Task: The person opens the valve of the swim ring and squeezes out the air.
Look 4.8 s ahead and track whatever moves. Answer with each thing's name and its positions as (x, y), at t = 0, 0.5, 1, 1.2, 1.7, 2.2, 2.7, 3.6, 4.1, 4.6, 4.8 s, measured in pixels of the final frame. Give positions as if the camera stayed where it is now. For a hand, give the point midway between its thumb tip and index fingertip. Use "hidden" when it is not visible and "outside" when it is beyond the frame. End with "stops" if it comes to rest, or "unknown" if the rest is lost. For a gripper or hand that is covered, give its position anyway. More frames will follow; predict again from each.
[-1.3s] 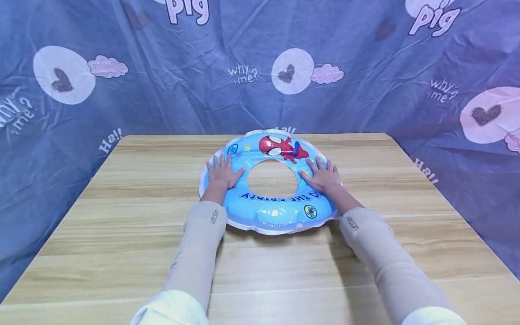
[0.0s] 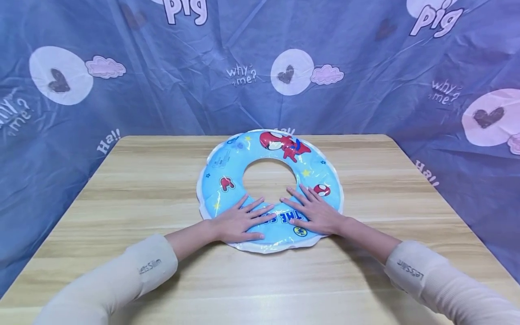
blue Spider-Man swim ring: hidden (271, 188) (269, 189) (269, 189) (269, 184) (269, 182) (268, 187) (266, 196) stops

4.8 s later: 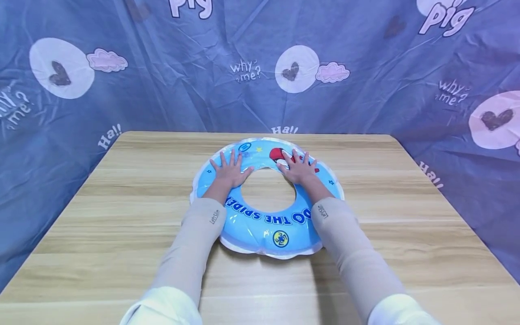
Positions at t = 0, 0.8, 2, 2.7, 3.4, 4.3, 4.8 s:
left hand: (251, 159) (247, 157) (271, 231) (256, 182) (244, 169) stops

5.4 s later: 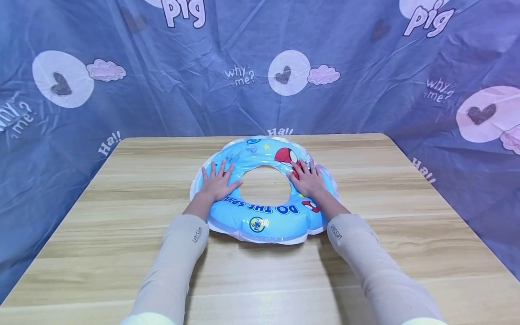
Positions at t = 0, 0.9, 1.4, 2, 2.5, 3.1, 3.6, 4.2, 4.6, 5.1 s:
right hand: (296, 168) (296, 168) (286, 201) unknown

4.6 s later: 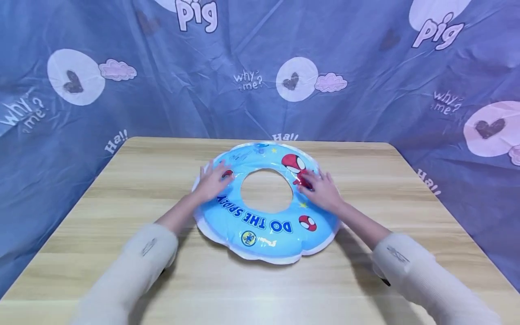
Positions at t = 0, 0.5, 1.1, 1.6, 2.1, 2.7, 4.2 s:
right hand: (305, 183) (279, 226) (283, 210) (308, 175) unknown

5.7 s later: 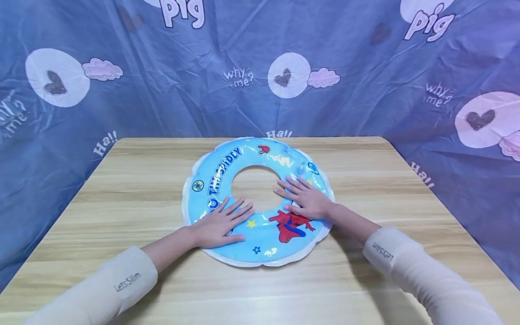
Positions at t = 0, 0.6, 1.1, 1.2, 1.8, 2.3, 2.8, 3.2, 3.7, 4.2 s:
left hand: (255, 226) (253, 225) (269, 223) (275, 220) (244, 177) (233, 174) (234, 175) (235, 175) (262, 208) (268, 223)
right hand: (284, 200) (285, 198) (293, 183) (290, 185) (289, 182) (288, 180) unknown

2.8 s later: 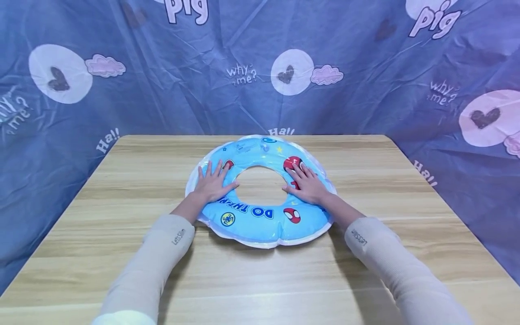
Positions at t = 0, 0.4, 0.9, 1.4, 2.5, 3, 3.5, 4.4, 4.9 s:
left hand: (237, 172) (238, 172) (265, 206) (271, 221) (230, 165) (230, 167) (229, 168) (247, 151) (248, 156)

